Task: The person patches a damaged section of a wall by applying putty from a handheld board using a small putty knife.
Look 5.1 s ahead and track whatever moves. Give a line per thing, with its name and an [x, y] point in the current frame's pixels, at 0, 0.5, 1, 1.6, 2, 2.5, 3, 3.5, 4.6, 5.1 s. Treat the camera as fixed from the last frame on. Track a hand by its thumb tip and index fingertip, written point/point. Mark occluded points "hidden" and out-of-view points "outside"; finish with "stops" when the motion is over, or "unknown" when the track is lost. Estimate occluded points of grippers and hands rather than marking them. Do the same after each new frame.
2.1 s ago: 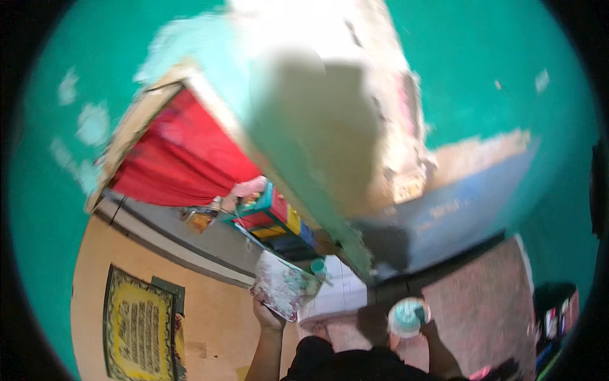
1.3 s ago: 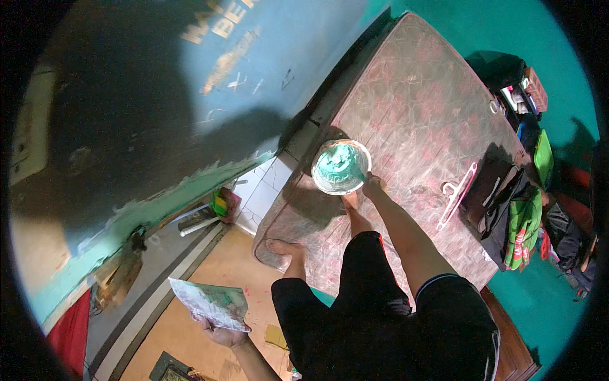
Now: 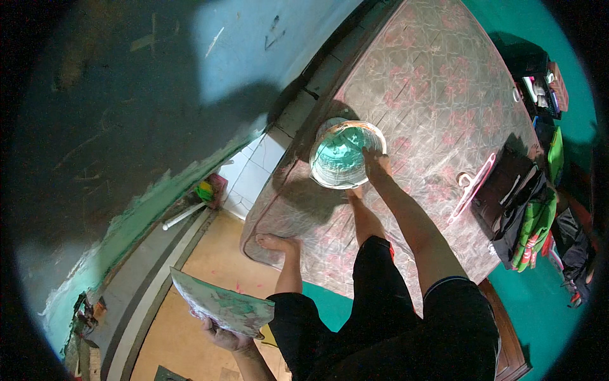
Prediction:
putty-smeared flat board: [223, 305] [230, 300] [234, 297] [233, 294] [233, 295] [211, 311] [179, 355] outside hidden hidden
small putty knife: [360, 146] [347, 147] [344, 145] [352, 151] [369, 162] [369, 181] outside hidden hidden hidden
left hand: [205, 319]/[206, 301] [212, 314]/[212, 293] [215, 311]/[216, 289] [211, 312]/[213, 289] [212, 318]/[209, 294] [200, 335]/[191, 308] [183, 372]/[163, 349] outside unknown
right hand: [368, 156]/[366, 149] [355, 153]/[354, 148] [352, 153]/[348, 148] [369, 158]/[365, 151] [390, 170]/[388, 160] [402, 196]/[396, 181] outside unknown

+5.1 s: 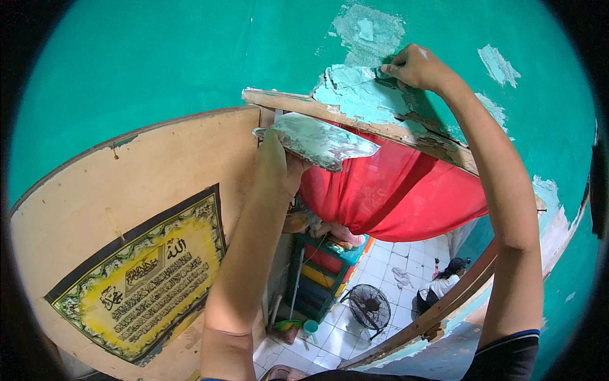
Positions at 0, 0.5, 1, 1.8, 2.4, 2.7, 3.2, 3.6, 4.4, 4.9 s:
putty-smeared flat board: [318, 141] [318, 138] [322, 141] [322, 147] [321, 151] [322, 154] [327, 159] [330, 163] [334, 163] [330, 169]
small putty knife: [366, 75] [384, 73] [354, 73] [359, 81] [393, 83] [371, 81] [402, 79] [381, 85] [390, 90] [378, 80]
left hand: [280, 128]/[298, 118] [280, 126]/[301, 118] [289, 128]/[305, 118] [290, 136]/[305, 126] [289, 142]/[302, 131] [290, 145]/[303, 135] [292, 148]/[305, 139] [299, 154]/[311, 144] [303, 155]/[313, 145] [300, 160]/[309, 151]
right hand: [381, 68]/[397, 73] [407, 67]/[420, 72] [370, 68]/[384, 69] [386, 81]/[397, 84] [419, 83]/[431, 88] [398, 82]/[411, 85] [425, 78]/[437, 84] [407, 86]/[417, 87] [414, 90]/[424, 91] [411, 78]/[421, 82]

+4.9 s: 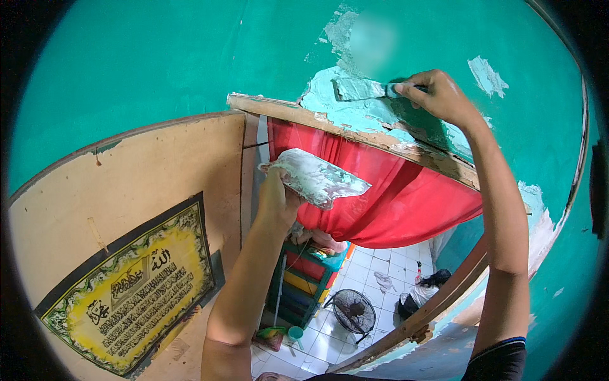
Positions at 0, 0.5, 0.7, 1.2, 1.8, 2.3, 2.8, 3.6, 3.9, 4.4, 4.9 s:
putty-smeared flat board: [316, 178] [316, 181] [314, 185] [315, 184] [306, 188] [307, 190] [310, 190] [316, 194] [314, 195] [322, 197] [326, 200]
small putty knife: [368, 90] [365, 81] [330, 76] [378, 86] [333, 92] [336, 96] [348, 86] [345, 97] [387, 102] [400, 105] [396, 110]
left hand: [287, 169]/[296, 160] [285, 172]/[294, 163] [284, 175]/[294, 167] [285, 175]/[294, 167] [277, 180]/[287, 172] [276, 182]/[286, 173] [281, 182]/[289, 174] [286, 184]/[293, 177] [282, 185]/[291, 177] [292, 188]/[301, 180] [295, 190]/[305, 183]
right hand: [402, 88]/[410, 92] [397, 80]/[405, 83] [352, 76]/[361, 77] [401, 86]/[408, 86] [363, 93]/[364, 91] [362, 102]/[366, 96] [378, 91]/[383, 86] [368, 103]/[373, 102] [414, 107]/[417, 105] [428, 114]/[430, 109] [426, 118]/[428, 112]

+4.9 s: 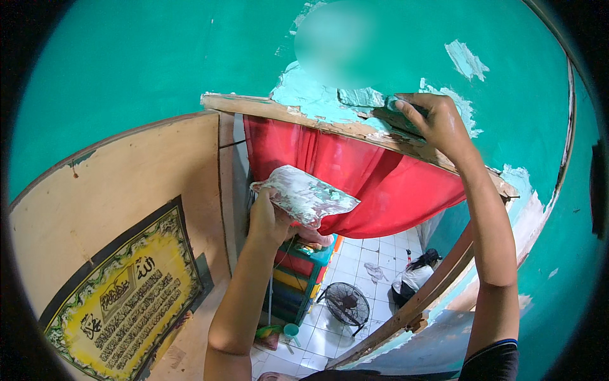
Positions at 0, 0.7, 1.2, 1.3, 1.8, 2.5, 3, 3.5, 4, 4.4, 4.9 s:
putty-smeared flat board: [306, 195] [327, 218] [348, 284] [347, 299] [346, 339] [372, 365] [369, 364] stops
small putty knife: [373, 99] [422, 142] [420, 280] [419, 308] outside outside outside outside outside [389, 380] outside
left hand: [274, 188]/[283, 180] [295, 209]/[304, 198] [324, 281]/[328, 270] [326, 297]/[328, 286] [343, 331]/[342, 324] [374, 353]/[370, 354] [372, 352]/[366, 355] stops
right hand: [405, 105]/[406, 100] [455, 164]/[453, 161] [441, 298]/[439, 289] [438, 322]/[436, 314] outside outside outside outside outside outside outside

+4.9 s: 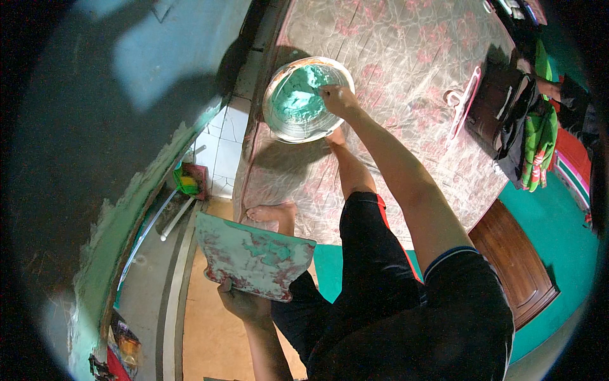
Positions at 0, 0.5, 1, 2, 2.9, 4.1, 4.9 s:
putty-smeared flat board: [254, 256] [255, 256] [256, 254] [257, 251] [257, 251] outside hidden
small putty knife: [312, 90] [309, 103] [302, 88] [316, 96] [314, 100] hidden hidden
left hand: [225, 281]/[229, 253] [226, 281]/[228, 252] [227, 279]/[230, 251] [229, 279]/[230, 249] [228, 280]/[226, 247] outside unknown
right hand: [319, 91]/[318, 88] [318, 101]/[317, 99] [310, 93]/[313, 92] [317, 98]/[319, 93] [328, 109]/[331, 103] unknown

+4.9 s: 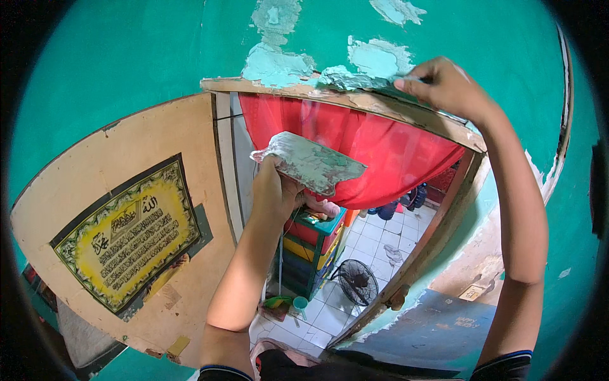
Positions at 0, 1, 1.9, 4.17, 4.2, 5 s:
putty-smeared flat board: [310, 162] [300, 128] [302, 125] [305, 129] [304, 130] [299, 132]
small putty knife: [369, 82] [329, 62] [332, 59] [335, 48] [331, 50] [316, 43]
left hand: [279, 156]/[292, 147] [272, 117]/[286, 112] [273, 112]/[292, 107] [278, 117]/[298, 114] [278, 118]/[298, 114] [273, 120]/[293, 116]
right hand: [396, 88]/[415, 93] [344, 39]/[360, 28] [349, 33]/[359, 20] [348, 25]/[364, 16] [342, 27]/[357, 17] [321, 27]/[328, 13]

